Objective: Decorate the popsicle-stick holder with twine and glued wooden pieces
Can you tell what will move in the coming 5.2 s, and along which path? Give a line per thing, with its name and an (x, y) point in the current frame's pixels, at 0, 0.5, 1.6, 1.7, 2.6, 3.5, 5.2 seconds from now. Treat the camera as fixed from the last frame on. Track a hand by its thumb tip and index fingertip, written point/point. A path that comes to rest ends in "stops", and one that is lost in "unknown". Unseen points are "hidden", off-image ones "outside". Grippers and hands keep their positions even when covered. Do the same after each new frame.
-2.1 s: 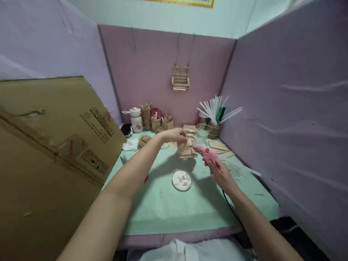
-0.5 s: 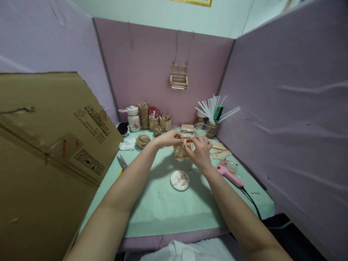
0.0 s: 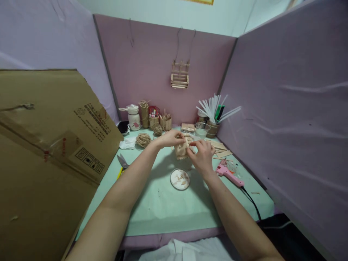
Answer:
popsicle-stick holder with twine trim: (182, 149) (183, 151) (185, 149) (185, 148) (188, 144) (181, 139) (180, 142)
left hand: (186, 141)/(183, 142) (187, 145)/(183, 143) (187, 146)/(180, 140) (187, 145)/(179, 140) (185, 140)/(178, 134) (180, 151)/(173, 138) (179, 149)/(175, 143)
right hand: (190, 147)/(190, 146) (189, 147)/(189, 146) (191, 149)/(193, 144) (196, 148)/(197, 144) (185, 152)/(196, 140) (183, 151)/(188, 137) unknown

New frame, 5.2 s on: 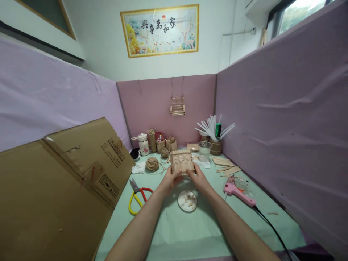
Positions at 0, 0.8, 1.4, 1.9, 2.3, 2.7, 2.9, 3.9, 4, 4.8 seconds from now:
popsicle-stick holder with twine trim: (182, 162) (165, 153) (168, 155) (176, 161) (180, 159) (178, 159) (181, 160) (180, 161) stops
left hand: (181, 169)/(179, 164) (156, 159)/(167, 154) (157, 162)/(169, 156) (166, 163)/(177, 161) (173, 165)/(178, 162) (172, 164)/(176, 161) (176, 166)/(177, 163) (182, 169)/(171, 164) (182, 169)/(170, 164) (181, 169)/(167, 165)

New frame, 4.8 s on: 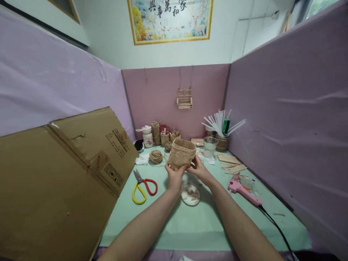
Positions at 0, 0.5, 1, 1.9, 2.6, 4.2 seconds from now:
popsicle-stick holder with twine trim: (182, 154) (191, 153) (193, 151) (189, 147) (186, 156) (187, 160)
left hand: (186, 163)/(171, 158) (187, 163)/(180, 159) (173, 156)/(171, 159) (197, 168)/(196, 170) (163, 166)/(162, 167) (221, 250)/(222, 253)
right hand: (185, 168)/(187, 150) (190, 159)/(192, 152) (192, 157)/(194, 152) (187, 156)/(194, 148) (184, 165)/(193, 157) (281, 182)/(292, 204)

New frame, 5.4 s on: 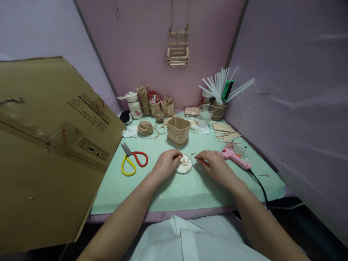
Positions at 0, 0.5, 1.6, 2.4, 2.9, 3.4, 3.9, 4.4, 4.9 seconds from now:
small cut wooden piece: hidden hidden hidden hidden hidden (185, 160) (181, 150) (181, 153) (184, 156)
left hand: (179, 158)/(183, 157) (175, 158)/(179, 157) (181, 153)/(181, 152) (178, 155)/(179, 153) (178, 157)/(180, 157) (179, 156)/(181, 157) (184, 153)/(183, 153) (182, 154)/(181, 155) (179, 153)/(178, 154)
right hand: (199, 159)/(195, 160) (193, 156)/(189, 158) (183, 153)/(184, 154) (192, 157)/(189, 160) (190, 161)/(190, 165) (189, 160)/(189, 164) (180, 149)/(182, 151) (182, 151)/(184, 155) (187, 157)/(185, 158)

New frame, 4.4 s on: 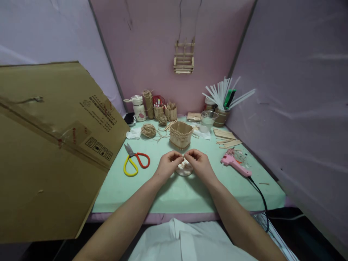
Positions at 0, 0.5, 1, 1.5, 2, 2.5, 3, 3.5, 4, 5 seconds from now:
small cut wooden piece: (183, 156) (186, 160) (184, 155) (184, 156) (183, 156) (185, 155) (184, 157) (202, 166) (202, 166) (195, 159)
left hand: (184, 157)/(183, 158) (181, 156)/(180, 157) (183, 157)/(181, 158) (185, 157)/(182, 158) (184, 158)/(179, 153) (183, 157)/(177, 151) (185, 158)/(182, 156) (180, 152)/(178, 152) (180, 152)/(178, 153) (185, 158)/(184, 157)
right hand: (185, 154)/(186, 158) (188, 161)/(186, 162) (186, 155)/(185, 156) (184, 156)/(184, 156) (184, 156)/(185, 156) (187, 154)/(187, 155) (186, 156)/(185, 159) (203, 165)/(203, 169) (205, 166)/(202, 168) (197, 161)/(196, 163)

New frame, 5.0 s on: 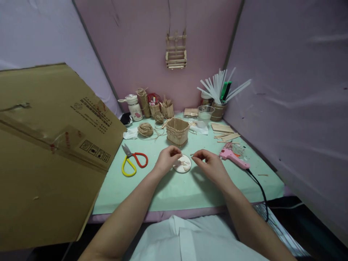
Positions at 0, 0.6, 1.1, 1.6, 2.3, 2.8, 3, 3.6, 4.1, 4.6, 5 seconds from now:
small cut wooden piece: (192, 156) (182, 152) (182, 152) (193, 147) stops
left hand: (182, 155)/(181, 154) (183, 152)/(179, 151) (184, 153)/(180, 152) (178, 156)/(180, 156) (179, 158)/(182, 160) (183, 160)/(184, 160) (183, 160)/(184, 162) (181, 156)/(183, 155) (185, 161)/(187, 159) (184, 161)/(187, 159) (182, 160)/(184, 159)
right hand: (194, 157)/(193, 160) (183, 152)/(184, 153) (183, 152)/(183, 154) (193, 146)/(194, 147) (192, 147)/(193, 148) (192, 147)/(193, 149) (192, 147)/(194, 149) stops

